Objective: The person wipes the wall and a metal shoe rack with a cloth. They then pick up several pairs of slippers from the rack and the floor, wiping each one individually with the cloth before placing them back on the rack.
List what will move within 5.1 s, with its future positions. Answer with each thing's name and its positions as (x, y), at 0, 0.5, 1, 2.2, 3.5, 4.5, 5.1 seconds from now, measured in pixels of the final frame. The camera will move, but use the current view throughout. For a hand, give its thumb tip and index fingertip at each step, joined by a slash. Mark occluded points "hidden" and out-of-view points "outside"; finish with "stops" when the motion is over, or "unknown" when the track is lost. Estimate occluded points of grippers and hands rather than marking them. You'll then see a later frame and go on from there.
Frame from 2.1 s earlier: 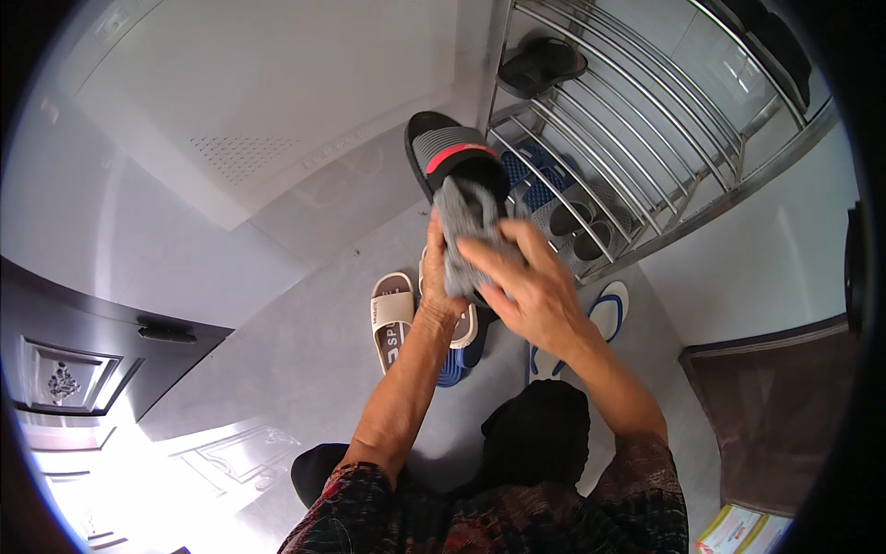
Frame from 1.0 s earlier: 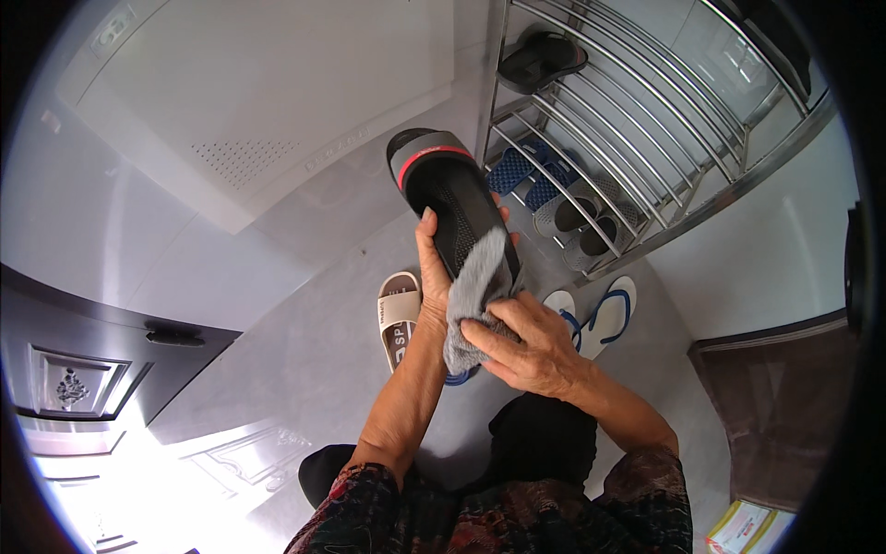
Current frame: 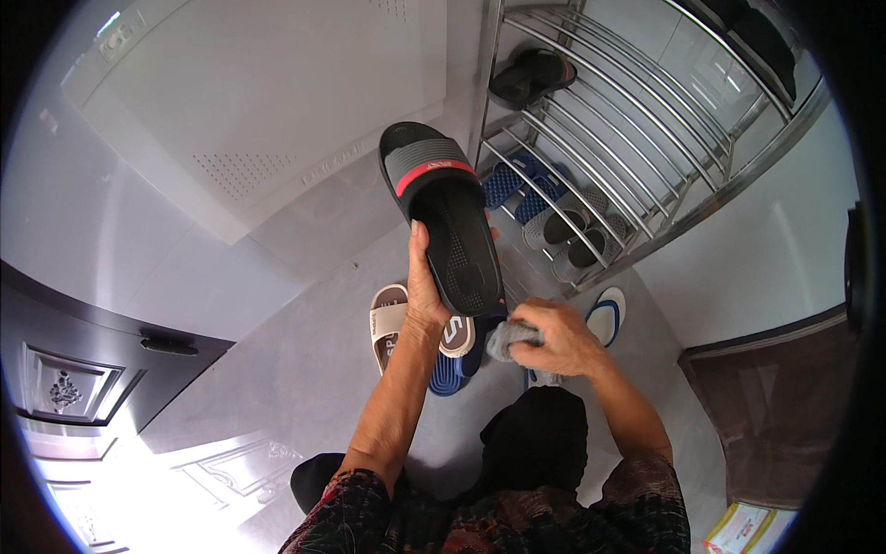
grey cloth: (512, 342) (521, 356) (548, 230) hidden (504, 228) (519, 196) (473, 267)
black slipper with red stripe: (446, 219) (505, 222) (585, 136) (572, 105) stops
beige slipper with brown insole: (455, 330) (455, 330) (455, 330) (446, 298) (485, 257) (533, 271) (540, 227)
left hand: (415, 221)/(470, 206) (476, 227)/(522, 225) (454, 210)/(478, 200) (404, 221)/(411, 222) (479, 256)/(476, 240) (506, 268)/(494, 215) (492, 280)/(491, 242)
right hand: (512, 343)/(514, 319) (523, 317)/(504, 317) (568, 193)/(552, 193) (473, 349)/(461, 314) (496, 254)/(499, 223) (540, 226)/(521, 196) (505, 280)/(490, 254)

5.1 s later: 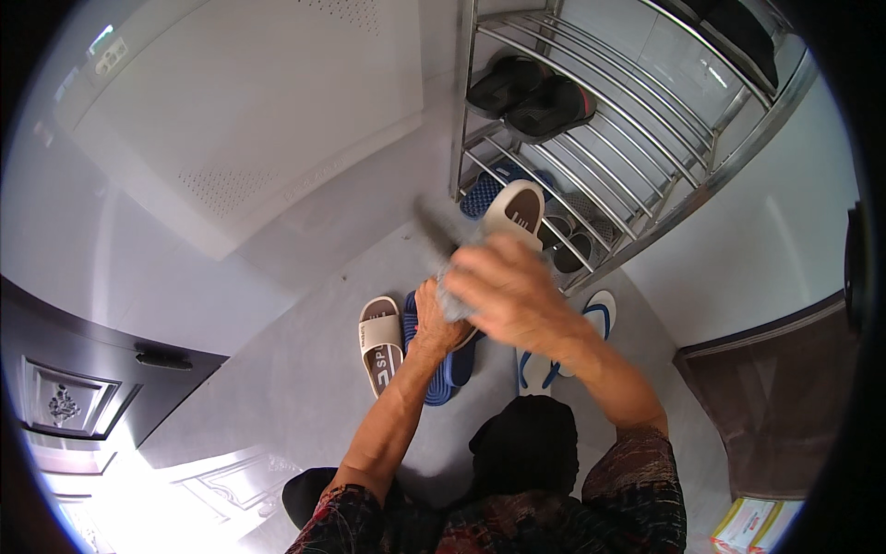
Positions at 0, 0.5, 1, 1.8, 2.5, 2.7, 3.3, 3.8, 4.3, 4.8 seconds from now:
grey cloth: (451, 277) (464, 215) (468, 276) (434, 279) (465, 296) (472, 356) (414, 255) (528, 286) (507, 334) (511, 369)
beige slipper with brown insole: (508, 235) (486, 255) (471, 246) (412, 235) (414, 245) (444, 246) (423, 229) (447, 248) (441, 259) (470, 252)
left hand: (474, 289)/(471, 252) (478, 285)/(461, 250) (464, 265)/(468, 242) (377, 245)/(431, 228) (376, 250)/(439, 233) (401, 250)/(462, 242) (391, 247)/(433, 230) (448, 259)/(469, 242) (447, 270)/(447, 253) (477, 271)/(477, 250)
right hand: (485, 289)/(467, 264) (480, 274)/(467, 241) (477, 298)/(480, 249) (453, 324)/(438, 285) (472, 318)/(472, 282) (477, 354)/(463, 318) (440, 310)/(421, 283) (534, 282)/(532, 254) (495, 333)/(506, 327) (502, 332)/(497, 316)

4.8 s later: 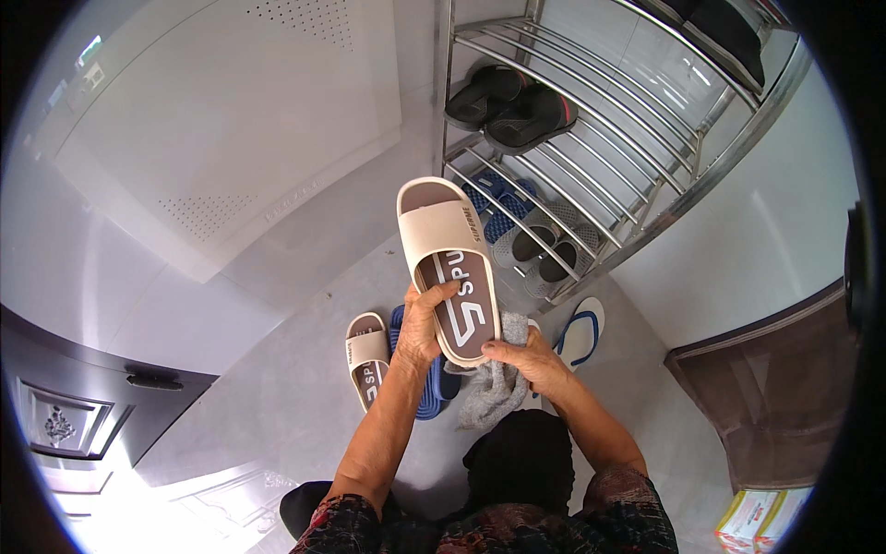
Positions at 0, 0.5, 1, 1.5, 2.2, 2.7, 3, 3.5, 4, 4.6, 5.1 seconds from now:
grey cloth: (496, 385) (495, 381) (484, 257) (528, 142) (534, 129) (516, 130) (471, 85) (459, 86) (493, 321) (515, 358) (402, 278)
beige slipper with brown insole: (448, 269) (480, 254) (502, 110) (550, 49) (550, 50) (541, 50) (487, 16) (465, 25) hidden hidden (475, 36)
beige slipper with brown insole: (367, 357) (367, 357) (367, 357) (367, 357) (367, 357) (367, 357) (367, 357) (367, 357) (367, 357) (368, 363) (362, 284)
left hand: (456, 288)/(456, 267) (464, 288)/(469, 256) (397, 258)/(420, 238) (389, 255)/(411, 240) (375, 254)/(394, 245) (371, 254)/(389, 245) (366, 253)/(384, 245) (357, 256)/(374, 246) (345, 265)/(348, 266) (356, 353)/(366, 358) (387, 277)/(386, 262)
right hand: (484, 349)/(480, 332) (499, 344)/(494, 315) (518, 200)/(513, 182) (567, 94)/(559, 95) (573, 90)/(564, 92) (558, 83)/(556, 86) (502, 44)/(509, 49) (485, 38)/(495, 47) (466, 306)/(475, 296) (506, 346)/(507, 346) (421, 314)/(410, 277)

